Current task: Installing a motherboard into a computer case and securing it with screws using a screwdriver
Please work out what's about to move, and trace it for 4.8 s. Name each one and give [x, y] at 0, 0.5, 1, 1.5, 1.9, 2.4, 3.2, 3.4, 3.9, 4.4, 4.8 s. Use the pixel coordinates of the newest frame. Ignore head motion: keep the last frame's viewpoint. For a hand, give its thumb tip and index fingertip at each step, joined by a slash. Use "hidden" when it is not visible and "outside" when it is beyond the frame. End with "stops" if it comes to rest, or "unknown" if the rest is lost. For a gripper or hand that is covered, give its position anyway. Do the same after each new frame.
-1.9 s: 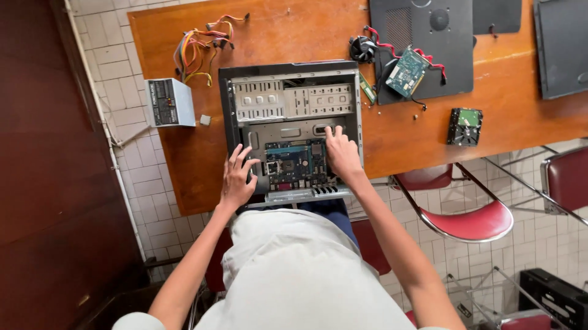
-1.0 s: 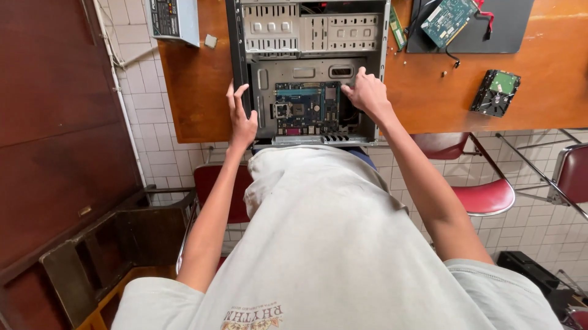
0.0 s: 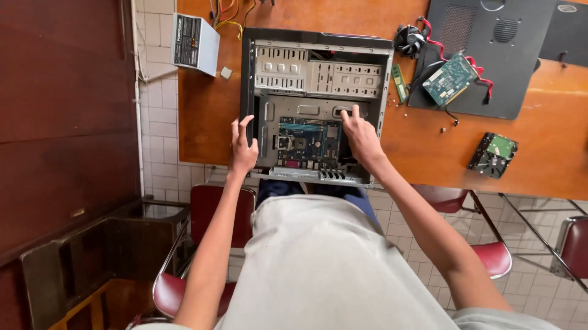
left hand: [251, 142]/[252, 116] [311, 145]/[316, 126] [318, 139]/[313, 123] [312, 138]/[311, 124] [316, 140]/[312, 123] [317, 140]/[313, 122] [319, 141]/[315, 121] [319, 143]/[315, 121] [319, 147]/[315, 121] stops
right hand: [358, 136]/[347, 119] [339, 129]/[347, 113] [339, 131]/[348, 119] [358, 139]/[355, 127] [358, 123]/[357, 126] [355, 119]/[354, 131] [352, 118]/[358, 115] [362, 118]/[359, 119] [350, 136]/[349, 116] [339, 131]/[347, 122] [349, 131]/[342, 126]

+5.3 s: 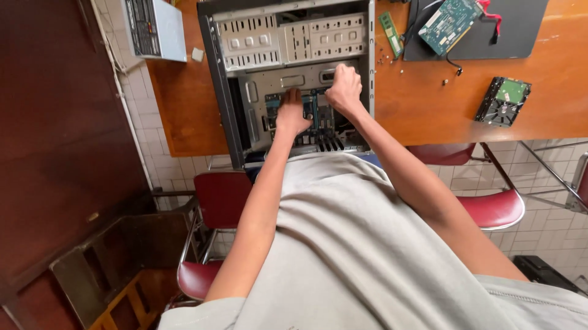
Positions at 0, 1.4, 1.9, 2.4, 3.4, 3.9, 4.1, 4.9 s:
screwdriver with black and red handle: [328, 93] [338, 90] [348, 98] [441, 95] [407, 64] [429, 123] [416, 144] [383, 201]
small metal screw: hidden hidden hidden hidden hidden [384, 129] [376, 154] [354, 171]
left hand: [311, 118]/[298, 92] outside unknown
right hand: [333, 92]/[338, 86] [336, 92]/[345, 89] [340, 108]/[345, 103] [436, 110]/[430, 102] [383, 73]/[390, 78] [391, 127]/[409, 143] [376, 151]/[395, 167] [387, 214]/[381, 193]

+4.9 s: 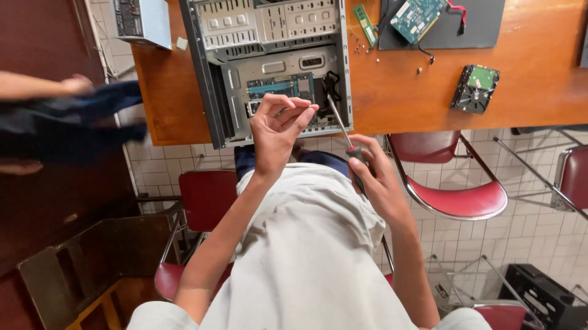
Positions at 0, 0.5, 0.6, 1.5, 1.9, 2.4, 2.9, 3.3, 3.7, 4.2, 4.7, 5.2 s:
screwdriver with black and red handle: [350, 146] [323, 150] [321, 148] [323, 125] [320, 122] [318, 131] [333, 122] [313, 108] [300, 94] [306, 78] [305, 74] [303, 74]
small metal screw: [316, 107] [282, 111] [278, 111] [276, 89] [273, 85] [273, 92] [307, 94] [294, 88] [283, 78] hidden hidden hidden
left hand: [312, 111]/[295, 109] [282, 116]/[269, 113] [280, 116]/[267, 112] [277, 96]/[267, 93] [275, 93]/[267, 91] [280, 104]/[263, 87] [283, 129]/[273, 113] [285, 143]/[278, 115] [268, 91]/[250, 63] [278, 90]/[274, 75] [274, 89]/[273, 76] [278, 95]/[276, 79]
right hand: [353, 158]/[348, 139] [331, 167]/[321, 144] [329, 163]/[319, 140] [331, 141]/[321, 117] [327, 140]/[315, 115] [322, 149]/[311, 121] [335, 131]/[344, 124] [312, 113]/[321, 107] [302, 105]/[308, 97] [306, 82]/[310, 76] stops

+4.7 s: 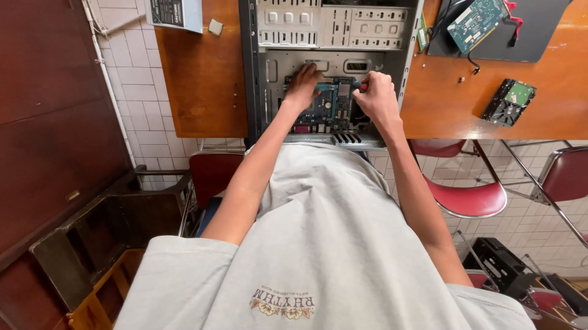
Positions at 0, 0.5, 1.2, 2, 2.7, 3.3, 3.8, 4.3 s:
screwdriver with black and red handle: [359, 86] [358, 86] [357, 90] [355, 82] [348, 82] [348, 82] [345, 85] hidden
left hand: [317, 92]/[319, 79] [316, 95]/[318, 79] [313, 98]/[321, 77] [316, 98]/[321, 76] [316, 100]/[322, 74] [319, 103]/[323, 76] [357, 94]/[362, 76] [354, 81]/[357, 66]
right hand: [359, 92]/[362, 87] [358, 93]/[362, 88] [360, 95]/[365, 96] [374, 85]/[363, 72] [351, 83]/[356, 82] [346, 70]/[358, 69] [349, 73]/[346, 54] [342, 76]/[343, 50]

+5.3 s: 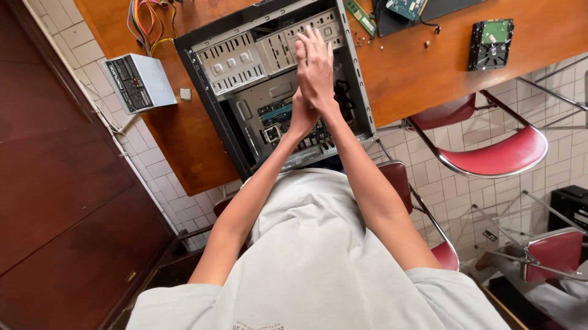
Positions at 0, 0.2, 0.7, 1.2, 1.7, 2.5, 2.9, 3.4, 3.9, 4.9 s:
left hand: [322, 102]/[319, 77] [327, 99]/[324, 75] [307, 102]/[300, 80] [314, 83]/[303, 66] [324, 96]/[315, 86] [315, 100]/[314, 86] [313, 94]/[304, 89] [305, 100]/[298, 89] [309, 101]/[306, 85] [275, 115]/[268, 100]
right hand: [297, 47]/[295, 36] [279, 72]/[276, 52] [272, 71]/[269, 51] [287, 71]/[285, 58] [286, 78]/[283, 65] [296, 63]/[293, 57] [291, 64]/[288, 55] [283, 69]/[292, 50] [296, 100]/[292, 76] [319, 98]/[317, 91]

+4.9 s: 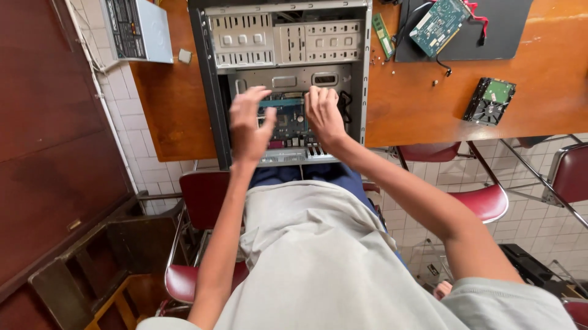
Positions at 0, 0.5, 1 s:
left hand: [270, 110]/[268, 93] [228, 129]/[207, 107] [230, 129]/[207, 111]

